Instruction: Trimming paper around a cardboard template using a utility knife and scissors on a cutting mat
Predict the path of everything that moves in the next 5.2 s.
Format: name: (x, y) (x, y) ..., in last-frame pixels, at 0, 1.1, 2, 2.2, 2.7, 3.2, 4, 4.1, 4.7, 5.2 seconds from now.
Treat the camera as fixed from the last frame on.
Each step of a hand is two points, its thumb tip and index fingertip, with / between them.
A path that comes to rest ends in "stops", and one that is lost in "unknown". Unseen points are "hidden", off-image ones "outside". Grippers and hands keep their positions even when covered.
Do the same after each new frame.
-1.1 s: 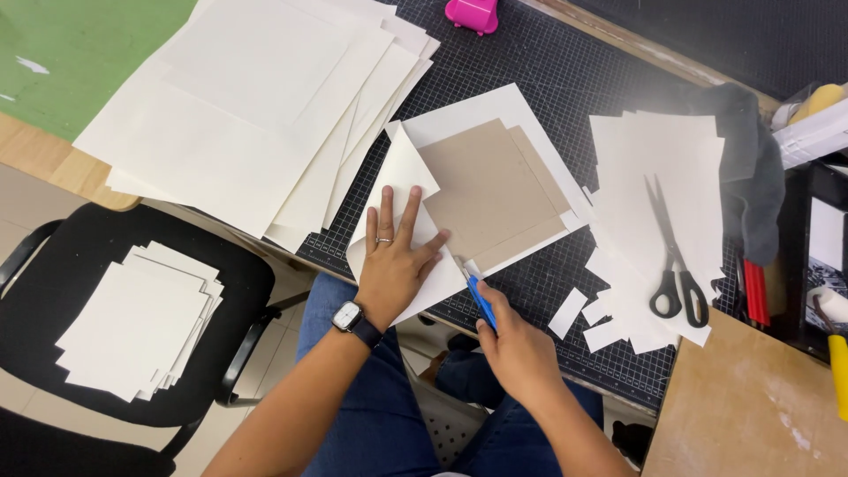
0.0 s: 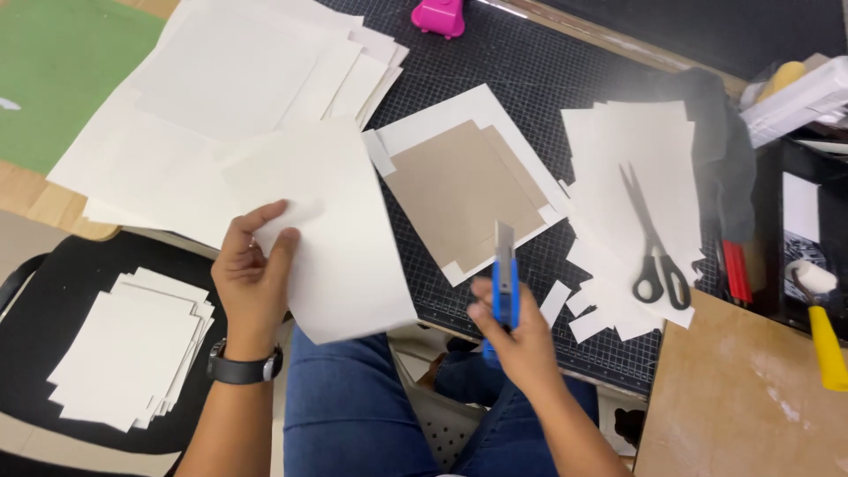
blue utility knife: (505, 289) (543, 214) (486, 305) (480, 288) (491, 298) (544, 268) (556, 226) (545, 262) (540, 305) (534, 299)
brown cardboard template on white paper: (466, 189) (467, 185) (464, 190) (464, 190) (464, 190) (472, 188) (439, 220) stops
large white paper offcut: (329, 232) (659, 240) stops
left hand: (293, 235)/(284, 212) (432, 210)/(415, 192) (451, 253)/(453, 230) (451, 254)/(453, 231) (449, 255)/(452, 229) (440, 160)/(430, 126) (380, 248)/(349, 192) (427, 265)/(425, 230) (504, 279)/(501, 264) (505, 275)/(500, 263)
right hand: (472, 311)/(481, 291) (524, 235)/(547, 225) (485, 328)/(481, 286) (487, 326)/(478, 285) (511, 339)/(490, 300) (530, 268)/(546, 254) (538, 234)/(564, 213) (532, 280)/(557, 246) (534, 330)/(539, 285) (540, 329)/(534, 290)

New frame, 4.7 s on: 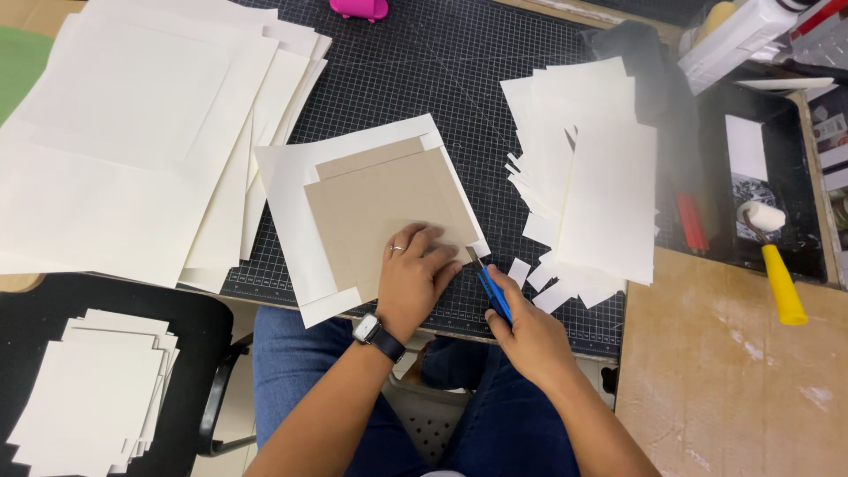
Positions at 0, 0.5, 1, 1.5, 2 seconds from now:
blue utility knife: (494, 291) (490, 285) (515, 309) (544, 256) (461, 178)
left hand: (459, 268)/(454, 254) (459, 265)/(453, 253) (457, 267)/(451, 260) (451, 244)/(444, 234) (451, 208)/(442, 187)
right hand: (491, 317)/(492, 270) (498, 315)/(488, 276) (509, 336)/(508, 288) (535, 278)/(546, 232) (469, 200)/(466, 163)

